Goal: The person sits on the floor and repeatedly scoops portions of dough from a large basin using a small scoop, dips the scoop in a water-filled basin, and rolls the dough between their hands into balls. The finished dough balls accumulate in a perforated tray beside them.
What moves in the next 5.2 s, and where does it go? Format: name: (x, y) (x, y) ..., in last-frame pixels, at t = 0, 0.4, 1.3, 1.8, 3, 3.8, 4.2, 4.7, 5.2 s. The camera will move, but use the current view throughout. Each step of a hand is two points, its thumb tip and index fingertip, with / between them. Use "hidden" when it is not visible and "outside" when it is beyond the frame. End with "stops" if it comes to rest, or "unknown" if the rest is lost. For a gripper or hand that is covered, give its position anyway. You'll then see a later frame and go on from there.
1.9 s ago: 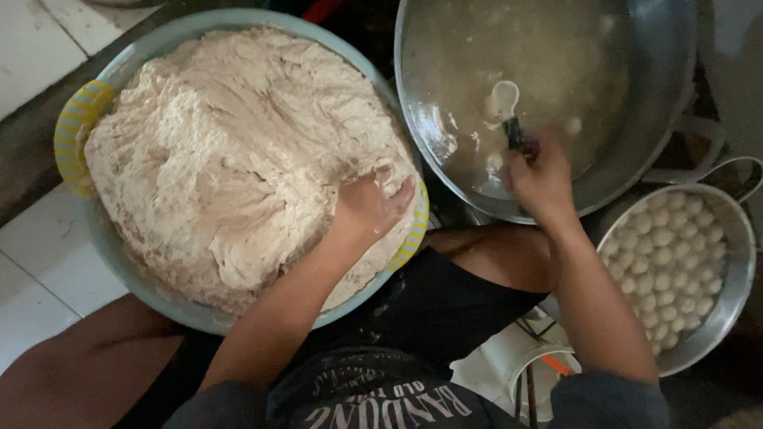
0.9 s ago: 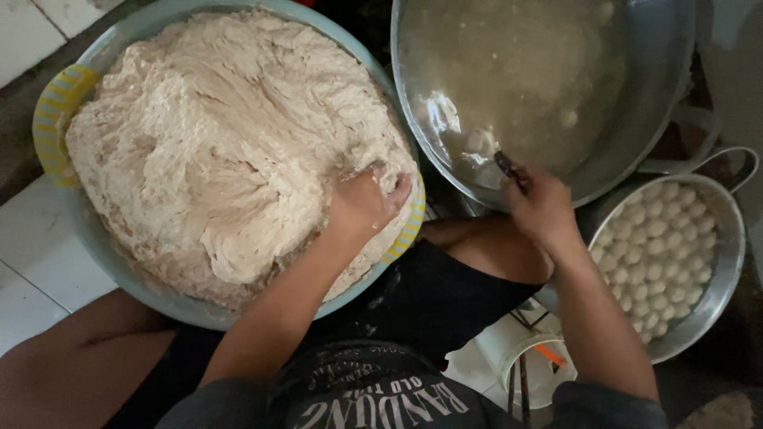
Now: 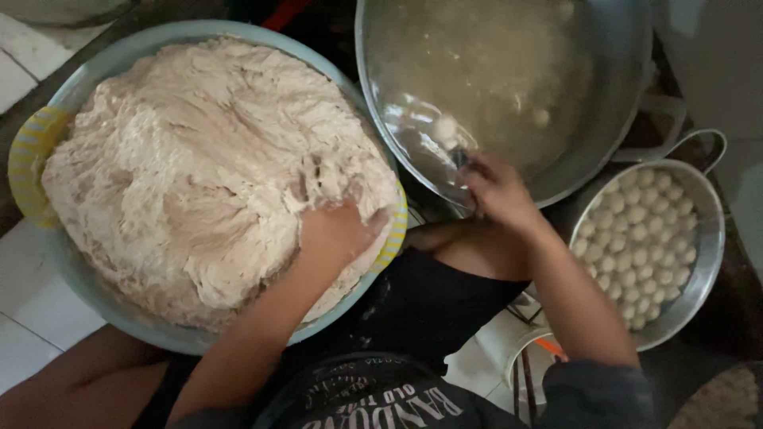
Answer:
small white scoop with black handle: (453, 143) (470, 121) (402, 171) (381, 189) (365, 203) (459, 105) (374, 195) (419, 170) (360, 203)
left hand: (389, 216)/(350, 208) (387, 196)/(344, 184) (366, 196)/(338, 184) (366, 193)/(340, 180) (363, 196)/(346, 191) (354, 184)/(332, 173) (366, 196)/(346, 184) (362, 198)/(331, 185) (360, 203)/(344, 190)
right hand: (460, 171)/(456, 162) (474, 140)/(482, 121) (428, 205)/(418, 179) (408, 223)/(399, 191) (390, 233)/(377, 207) (462, 139)/(464, 113) (397, 229)/(391, 200) (436, 196)/(435, 169) (379, 231)/(372, 196)

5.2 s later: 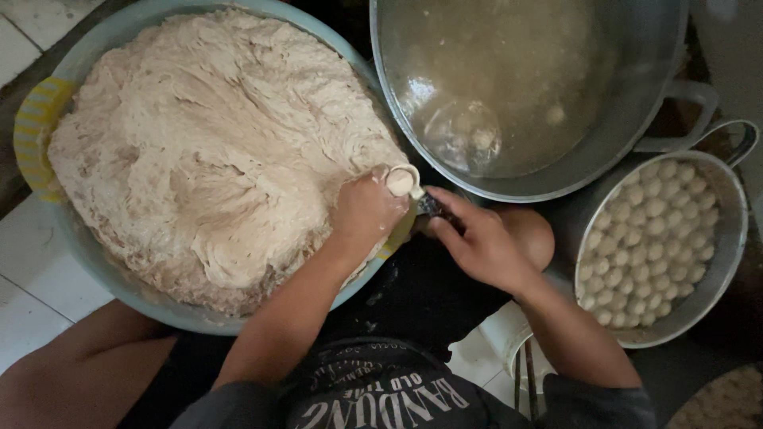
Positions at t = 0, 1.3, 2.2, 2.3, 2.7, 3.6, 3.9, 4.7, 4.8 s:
small white scoop with black handle: (416, 192) (445, 158) (435, 173) (426, 179) (435, 165) (410, 188) (487, 97) (453, 148) (428, 173)
left hand: (407, 192)/(390, 178) (404, 206)/(381, 191) (411, 183)/(385, 163) (409, 186)/(390, 162) (405, 188)/(380, 176) (404, 189)/(381, 179) (386, 230)/(374, 199) (394, 174)/(374, 166) (394, 176)/(363, 158)
right hand: (433, 221)/(428, 186) (465, 187)/(458, 165) (458, 199)/(447, 183) (446, 210)/(437, 185) (460, 196)/(451, 176) (437, 211)/(423, 190) (486, 121)/(495, 88) (472, 185)/(469, 172) (455, 203)/(447, 196)

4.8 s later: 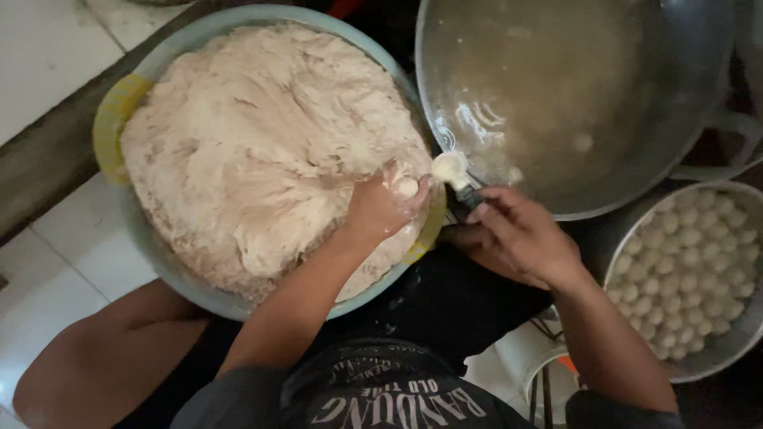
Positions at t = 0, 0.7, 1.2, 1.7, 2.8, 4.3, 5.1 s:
small white scoop with black handle: (458, 180) (493, 160) (446, 190) (497, 163) (429, 149) (438, 163) (493, 87)
left hand: (424, 181)/(394, 163) (432, 185)/(394, 184) (430, 195)/(408, 177) (435, 193)/(397, 189) (305, 113)/(255, 120) (424, 168)/(401, 141) (418, 149)/(385, 140)
right hand: (483, 211)/(475, 204) (505, 190)/(507, 159) (467, 219)/(463, 186) (508, 195)/(511, 166) (444, 184)/(434, 162) (466, 193)/(458, 169) (504, 120)/(501, 96)

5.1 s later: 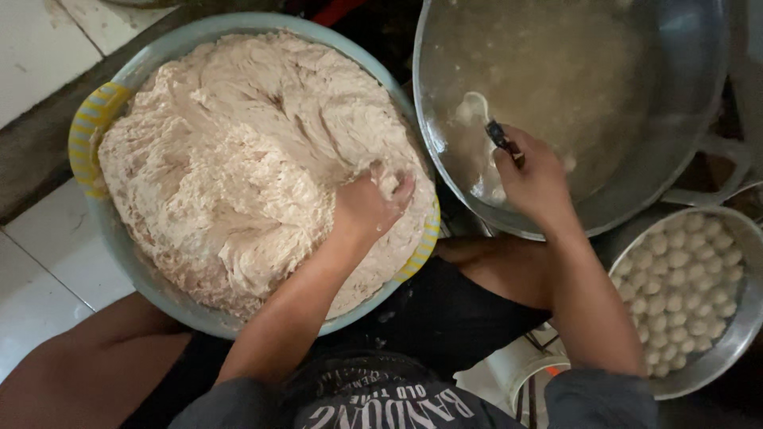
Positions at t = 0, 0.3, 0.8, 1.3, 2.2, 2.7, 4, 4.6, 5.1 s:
small white scoop with black handle: (488, 122) (422, 184) (462, 129) (416, 192) (507, 102) (444, 181) (420, 206) (475, 114) (409, 200)
left hand: (410, 182)/(377, 168) (412, 187)/(390, 171) (416, 190)/(382, 191) (411, 199)/(398, 179) (401, 188)/(364, 164) (422, 180)/(398, 170) (413, 197)/(400, 177) (409, 192)/(379, 182) (406, 191)/(393, 178)
right hand: (498, 155)/(496, 130) (444, 218)/(440, 185) (475, 163)/(471, 137) (439, 227)/(432, 193) (501, 115)/(515, 94) (477, 216)/(470, 198) (446, 237)/(439, 206) (489, 148)/(488, 127) (439, 226)/(428, 199)

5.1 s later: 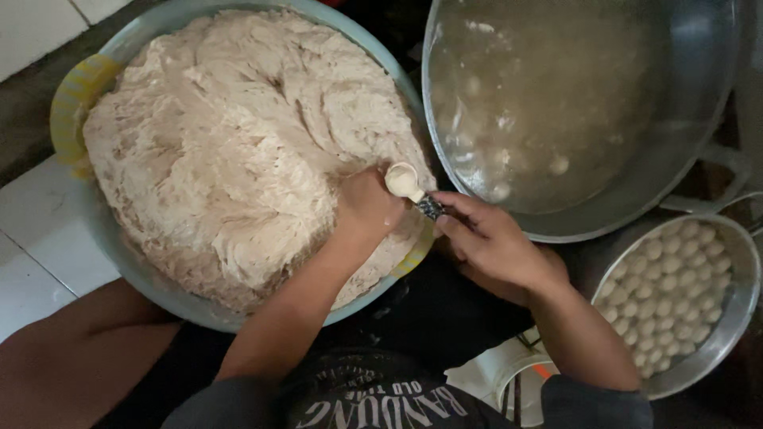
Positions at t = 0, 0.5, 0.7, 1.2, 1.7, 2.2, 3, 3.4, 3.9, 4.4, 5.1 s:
small white scoop with black handle: (415, 194) (486, 97) (438, 172) (433, 178) (527, 106) (444, 203) (501, 152) (432, 212) (518, 148) (432, 221) (513, 145)
left hand: (410, 185)/(397, 171) (417, 190)/(389, 179) (416, 190)/(383, 170) (384, 182)/(343, 182) (406, 218)/(354, 177) (425, 199)/(397, 172) (421, 192)/(389, 177) (417, 206)/(403, 187) (426, 204)/(394, 188) (419, 215)/(400, 188) (418, 204)/(389, 192)
right hand: (445, 223)/(433, 195) (498, 132)/(498, 106) (464, 209)/(457, 182) (458, 205)/(451, 185) (533, 128)/(545, 108) (468, 241)/(464, 214) (513, 192)/(511, 175) (452, 243)/(443, 209) (523, 178)/(527, 147) (452, 247)/(444, 211) (517, 178)/(520, 153)

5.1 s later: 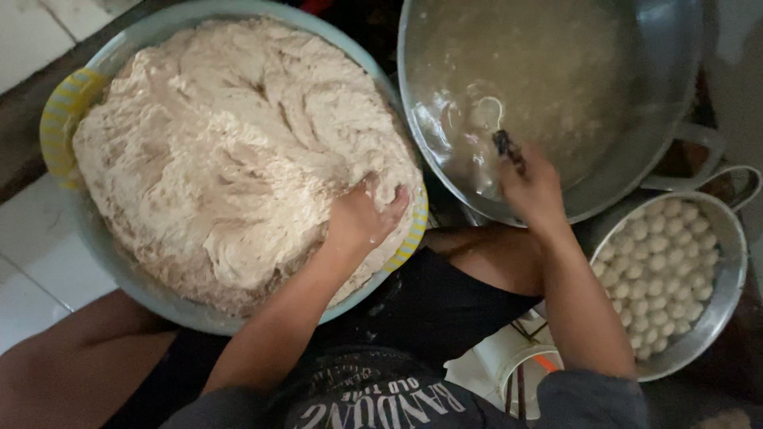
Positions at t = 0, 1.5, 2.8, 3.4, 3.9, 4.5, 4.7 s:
small white scoop with black handle: (494, 127) (410, 316) (471, 186) (518, 156) (416, 211) (506, 152) (502, 157)
left hand: (405, 189)/(377, 181) (364, 244)/(333, 230) (389, 243)/(363, 196) (391, 201)/(353, 188) (402, 207)/(381, 189) (413, 199)/(379, 191) (410, 195)/(370, 174)
right hand: (500, 159)/(501, 135) (426, 333)/(390, 315) (511, 264)/(518, 205) (526, 182)/(534, 179) (438, 243)/(431, 212) (517, 181)/(520, 155) (509, 193)/(507, 169)

